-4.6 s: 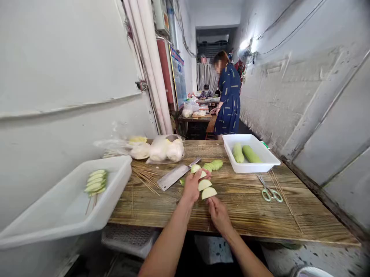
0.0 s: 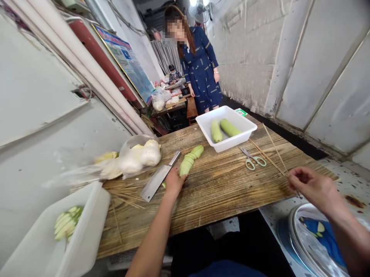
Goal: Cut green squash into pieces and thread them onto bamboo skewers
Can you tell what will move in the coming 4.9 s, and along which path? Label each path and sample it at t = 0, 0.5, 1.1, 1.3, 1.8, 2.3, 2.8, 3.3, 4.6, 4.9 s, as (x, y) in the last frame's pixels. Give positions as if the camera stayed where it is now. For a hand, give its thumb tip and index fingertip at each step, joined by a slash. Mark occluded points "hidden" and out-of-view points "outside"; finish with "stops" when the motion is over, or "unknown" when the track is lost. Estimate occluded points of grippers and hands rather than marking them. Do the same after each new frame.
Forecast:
bamboo skewer: (276, 150) (225, 181) (223, 181) (224, 181) (213, 195) (211, 201) (211, 201) (215, 212) (217, 215) (213, 215)
half-moon squash slice: hidden hidden (183, 171) (183, 172) (187, 174) (185, 174) (187, 175) (193, 175) stops
left hand: (186, 175)/(178, 168) (179, 188)/(186, 177) (186, 175)/(180, 170) (185, 177)/(183, 168) (186, 172)/(185, 168) (184, 173)/(184, 171) (186, 172)/(186, 170) (192, 173)/(192, 171) (191, 173)/(192, 173) (192, 175)/(193, 174)
right hand: (286, 176)/(288, 178) (241, 197)/(238, 194) (240, 196)/(237, 196) (240, 196)/(235, 192) (225, 211)/(218, 207) (223, 215)/(213, 206) (223, 215)/(213, 206) (208, 207)/(203, 197) (206, 200)/(200, 194) (205, 201)/(198, 196)

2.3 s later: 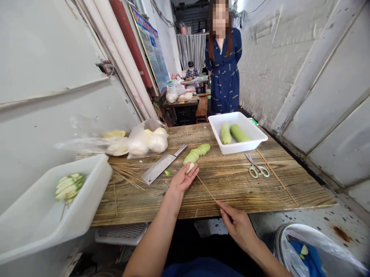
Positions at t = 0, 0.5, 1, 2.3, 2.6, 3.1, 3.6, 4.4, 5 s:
bamboo skewer: (213, 196) (212, 197) (215, 208) (216, 210) (212, 210) (207, 208) (208, 203) (208, 200) (211, 195)
half-moon squash slice: (190, 167) (193, 168) (199, 169) (198, 169) (199, 169) (197, 170) (196, 169) (207, 179) (205, 178)
left hand: (190, 165)/(190, 163) (192, 165)/(193, 163) (198, 167)/(198, 165) (197, 167)/(198, 167) (198, 168)/(199, 168) (200, 171)/(200, 171) (194, 164)/(198, 165) (203, 171)/(207, 175) (193, 165)/(187, 156)
right hand: (222, 211)/(214, 202) (222, 211)/(213, 201) (209, 201)/(205, 192) (208, 195)/(202, 188) (206, 195)/(200, 189) (203, 194)/(197, 188) (202, 192)/(196, 190) (203, 185)/(200, 190) (205, 183)/(202, 189)

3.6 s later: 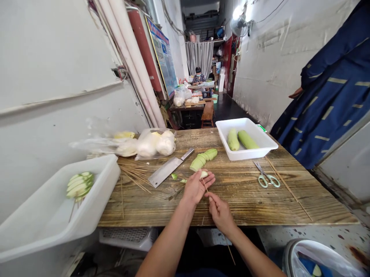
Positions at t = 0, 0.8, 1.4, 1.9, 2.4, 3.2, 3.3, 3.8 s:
bamboo skewer: (215, 212) (216, 208) (218, 203) stops
half-moon squash slice: (203, 175) (214, 185) (212, 184) stops
left hand: (202, 170)/(206, 171) (212, 177)/(215, 181) (199, 170)/(194, 160) (199, 170)/(193, 165) (212, 179)/(213, 181) (172, 178)/(177, 171) (169, 178)/(175, 173) (195, 173)/(194, 168)
right hand: (210, 199)/(203, 197) (211, 192)/(207, 196) stops

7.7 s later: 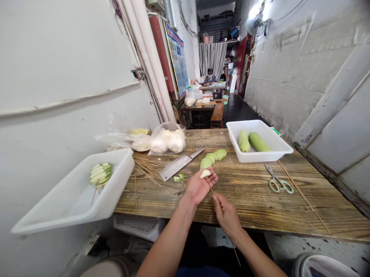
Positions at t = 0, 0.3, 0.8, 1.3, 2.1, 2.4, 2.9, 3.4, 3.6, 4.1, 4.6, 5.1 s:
bamboo skewer: (221, 212) (222, 214) (223, 210) (225, 214) (231, 200) (230, 198) (229, 196) (228, 199) (225, 200) (221, 201) stops
half-moon squash slice: (205, 174) (209, 176) (212, 177) (213, 181) (227, 185) (226, 185) (227, 185) (225, 187) (221, 188) (217, 191) stops
left hand: (204, 169)/(211, 169) (206, 170)/(214, 170) (206, 171)/(217, 173) (211, 176)/(217, 179) (205, 174)/(208, 166) (205, 173)/(209, 168) (209, 170)/(204, 166) (202, 166)/(201, 164) (201, 167)/(205, 166) (202, 169)/(205, 169) stops
right hand: (215, 198)/(210, 202) (216, 198)/(212, 205) (216, 193)/(212, 198) (219, 202)/(214, 208) (227, 192)/(222, 193) (227, 192)/(222, 194) (227, 192)/(222, 196) (226, 194)/(221, 196) (223, 196)/(217, 196) (220, 199)/(215, 202) stops

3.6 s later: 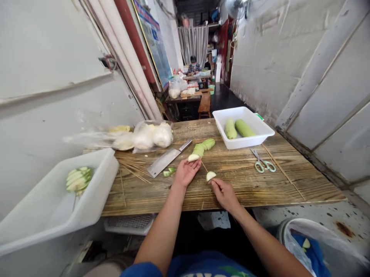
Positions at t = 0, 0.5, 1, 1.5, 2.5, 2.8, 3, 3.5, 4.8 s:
bamboo skewer: (216, 185) (212, 187) (211, 187) (211, 187) (212, 183) (214, 178) (214, 178) (215, 178) (206, 185)
half-moon squash slice: (211, 175) (207, 179) (207, 179) (207, 179) (208, 174) (211, 171) (212, 170) (213, 170) (203, 178)
half-moon squash slice: (194, 158) (195, 161) (195, 161) (196, 160) (205, 164) (209, 164) (210, 163) (211, 164) (199, 172)
half-moon squash slice: hidden hidden hidden hidden hidden (197, 155) (197, 155) (198, 155) (189, 156)
left hand: (189, 158)/(194, 156) (191, 160)/(194, 159) (192, 160)/(194, 160) (194, 160)/(196, 159) (205, 164)/(206, 164) (196, 160)/(197, 158) (198, 159)/(194, 154) (199, 159)/(194, 155) (183, 157)/(190, 152)
right hand: (213, 182)/(208, 184) (210, 186)/(206, 189) (210, 185)/(206, 189) (211, 185)/(207, 191) (211, 180)/(207, 182) (213, 177)/(208, 179) (214, 176)/(209, 178) (215, 176)/(210, 178) (206, 184)/(201, 190)

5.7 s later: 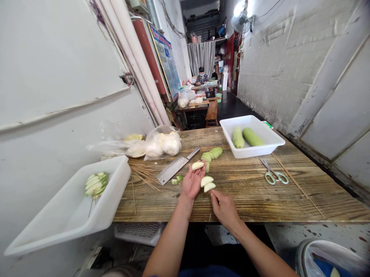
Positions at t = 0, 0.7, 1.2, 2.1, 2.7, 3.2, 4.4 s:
half-moon squash slice: (198, 165) (198, 165) (199, 166) (204, 167) (202, 170) (206, 170) (203, 168)
left hand: (191, 166)/(199, 161) (191, 166)/(198, 160) (194, 166)/(201, 161) (199, 168)/(206, 162) (201, 166)/(206, 168) (208, 172)/(212, 171) (207, 170)/(210, 171)
right hand: (212, 194)/(208, 199) (213, 194)/(209, 199) (214, 194)/(210, 200) (216, 192)/(212, 197) (214, 197)/(209, 197) (215, 191)/(210, 190) (214, 190)/(209, 192)

